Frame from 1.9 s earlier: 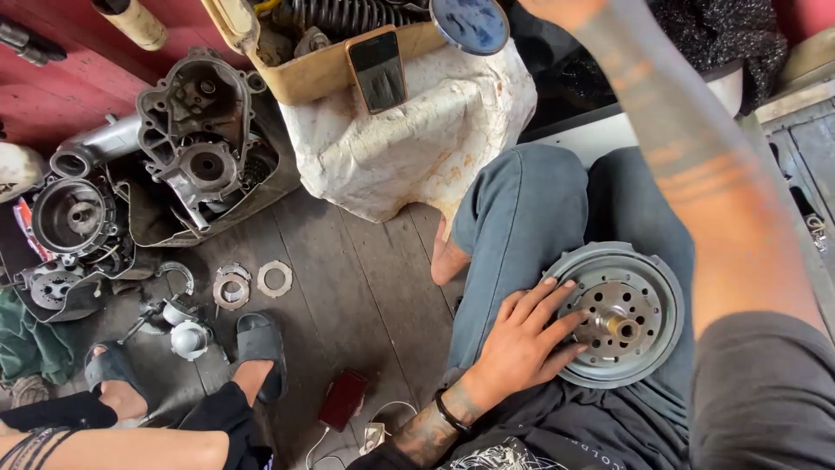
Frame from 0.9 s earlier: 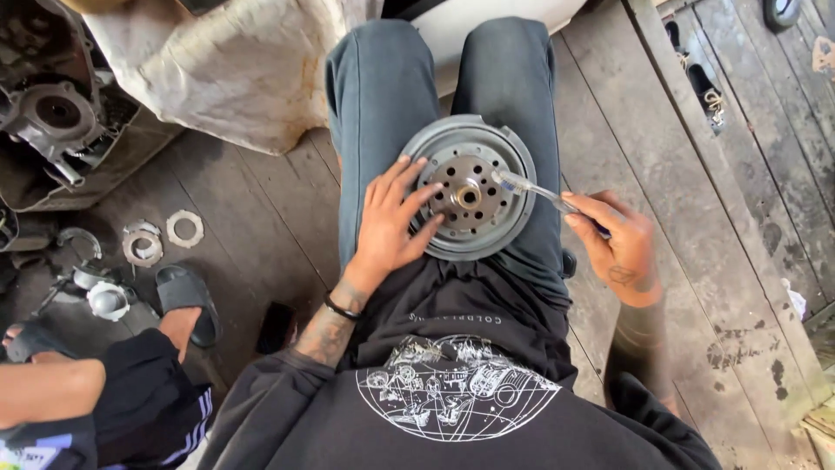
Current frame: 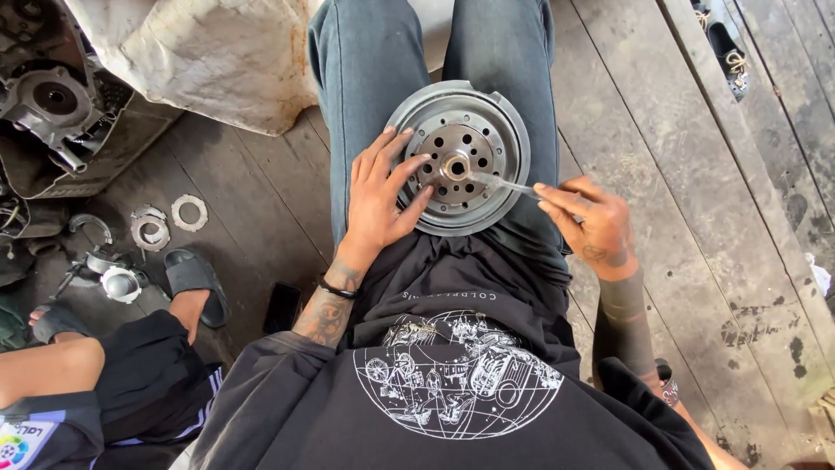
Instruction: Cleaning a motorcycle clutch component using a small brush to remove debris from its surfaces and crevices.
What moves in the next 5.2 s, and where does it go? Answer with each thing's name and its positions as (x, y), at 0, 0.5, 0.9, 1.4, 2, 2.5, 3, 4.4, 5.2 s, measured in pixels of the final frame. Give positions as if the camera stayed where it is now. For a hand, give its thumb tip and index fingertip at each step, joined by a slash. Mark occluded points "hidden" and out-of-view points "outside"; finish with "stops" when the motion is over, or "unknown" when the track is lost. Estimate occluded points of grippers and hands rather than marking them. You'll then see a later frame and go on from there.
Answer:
blue-handled toothbrush: (535, 193) (545, 165) (511, 198) (523, 188) (508, 198) (519, 191) (533, 181) (514, 201) (522, 197)
right hand: (542, 200)/(535, 188) (531, 172)/(535, 163) (509, 189)/(512, 183) (513, 188)/(518, 180) (502, 187)/(513, 181) (512, 187)/(523, 179) (514, 182)/(526, 177) (509, 192)/(521, 187) (516, 190)/(527, 185)

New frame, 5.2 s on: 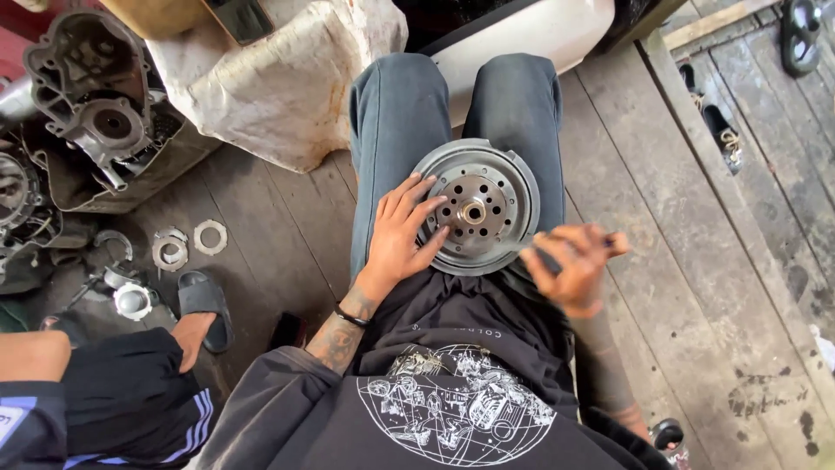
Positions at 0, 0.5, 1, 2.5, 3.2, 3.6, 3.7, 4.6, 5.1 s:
blue-handled toothbrush: (535, 244) (538, 254) (545, 254) (578, 218) (550, 227) (564, 202) (547, 204) (464, 168) (547, 160)
left hand: (449, 225)/(448, 197) (450, 225)/(449, 198) (451, 224)/(450, 196) (449, 223)/(447, 196) (450, 224)/(448, 197) (451, 225)/(448, 197) (451, 226)/(448, 198) (401, 224)/(387, 195) (408, 221)/(398, 193)
right hand: (529, 238)/(540, 234) (533, 244)/(544, 239) (537, 248)/(550, 241) (564, 210)/(579, 210) (540, 216)/(556, 214) (541, 200)/(558, 198) (537, 196)/(554, 195) (460, 171)/(464, 162) (542, 166)/(552, 158)

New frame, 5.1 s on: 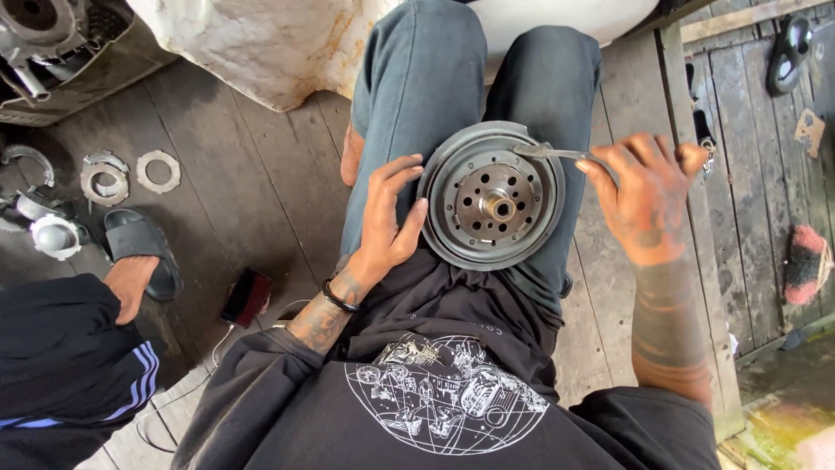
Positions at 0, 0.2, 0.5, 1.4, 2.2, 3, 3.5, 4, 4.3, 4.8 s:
blue-handled toothbrush: (584, 157) (596, 197) (575, 210) (506, 248) (550, 179) (578, 158) (528, 129) (435, 256) (515, 302) (558, 279)
left hand: (424, 203)/(419, 172) (431, 202)/(431, 175) (431, 196)/(436, 177) (416, 185)/(426, 170) (424, 206)/(422, 178) (422, 205)/(423, 176) (420, 197)/(421, 175) (378, 186)/(377, 163) (387, 188)/(380, 160) (399, 188)/(386, 157)
right hand: (578, 162)/(590, 156) (600, 212)/(607, 199) (601, 240)/(583, 197) (531, 279)/(509, 233) (578, 190)/(536, 170) (564, 156)/(579, 151) (506, 125)/(535, 139) (429, 265)/(429, 255) (532, 314)/(519, 303) (559, 276)/(561, 272)

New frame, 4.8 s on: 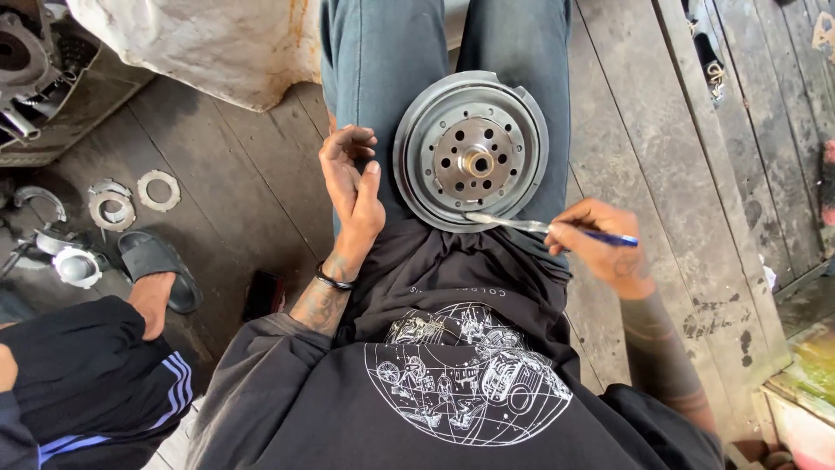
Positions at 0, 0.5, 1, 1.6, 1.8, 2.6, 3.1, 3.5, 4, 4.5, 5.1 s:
blue-handled toothbrush: (553, 230) (631, 225) (516, 232) (721, 156) (605, 159) (458, 101) (586, 68) (563, 234) (551, 241) (603, 180) (597, 158)
left hand: (373, 159)/(355, 127) (379, 167)/(364, 128) (378, 159)/(360, 127) (374, 166)/(359, 129) (377, 167)/(367, 130) (379, 166)/(368, 132) (381, 167)/(371, 132) (384, 161)/(370, 130) (384, 159)/(372, 128) (386, 161)/(378, 130) (388, 155)/(385, 130)
right hand: (554, 226)/(556, 223) (618, 229)/(632, 216) (527, 226)/(528, 232) (734, 165)/(737, 165) (622, 161)/(619, 158) (439, 119)/(449, 120) (585, 51)/(583, 69) (557, 219)/(569, 241) (547, 225)/(541, 236) (606, 180)/(594, 172) (606, 162)/(606, 170)

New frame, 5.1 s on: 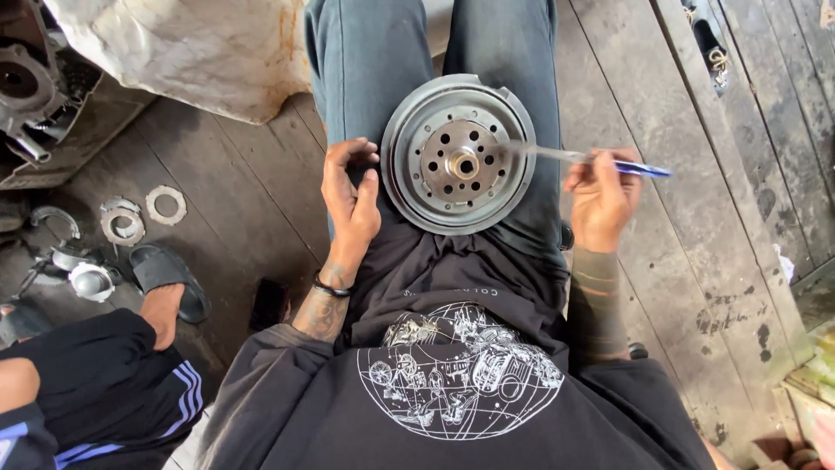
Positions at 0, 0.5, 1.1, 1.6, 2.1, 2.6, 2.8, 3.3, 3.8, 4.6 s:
blue-handled toothbrush: (583, 158) (562, 179) (593, 154) (596, 189) (547, 207) (552, 121) (545, 118) (521, 134) (561, 108) (564, 116)
left hand: (371, 166)/(367, 141) (376, 166)/(376, 144) (376, 162)/(382, 151) (383, 162)/(394, 158) (386, 167)/(400, 165) (381, 171)/(389, 164) (378, 173)/(389, 165) (384, 182)/(386, 163) stops
right hand: (592, 162)/(593, 170) (577, 176)/(571, 179) (593, 161)/(584, 173) (605, 184)/(606, 189) (550, 193)/(551, 202) (563, 116)/(564, 119) (547, 118)/(552, 109) (548, 153)/(546, 129) (572, 125)/(559, 92) (579, 128)/(563, 100)

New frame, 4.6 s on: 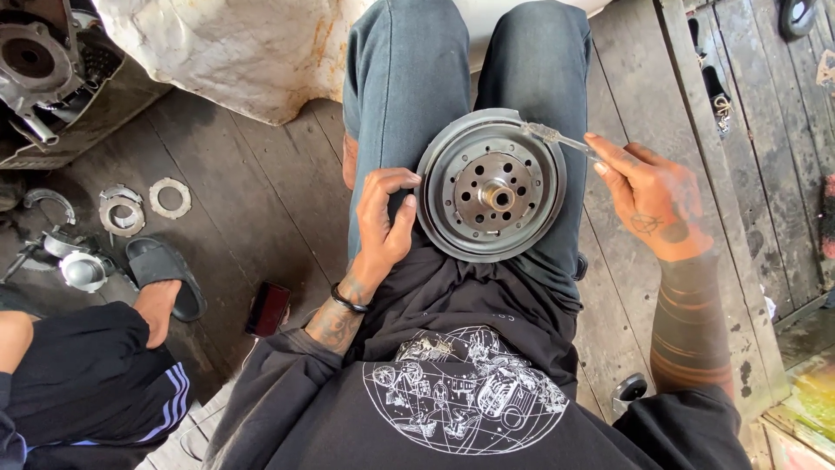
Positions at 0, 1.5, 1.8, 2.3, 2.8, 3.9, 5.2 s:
blue-handled toothbrush: (591, 151) (515, 115) (490, 137) (536, 115) (591, 153) (577, 269) (557, 264)
left hand: (412, 200)/(415, 182) (379, 196)/(366, 166) (378, 194)/(366, 166) (380, 195)/(370, 165) (385, 194)/(374, 165) (395, 188)/(377, 164) (442, 189)/(449, 156)
right hand: (604, 165)/(592, 136) (523, 123)/(491, 108) (503, 137)/(463, 129) (551, 118)/(524, 97) (606, 165)/(590, 139) (571, 284)/(576, 259) (556, 279)/(572, 236)

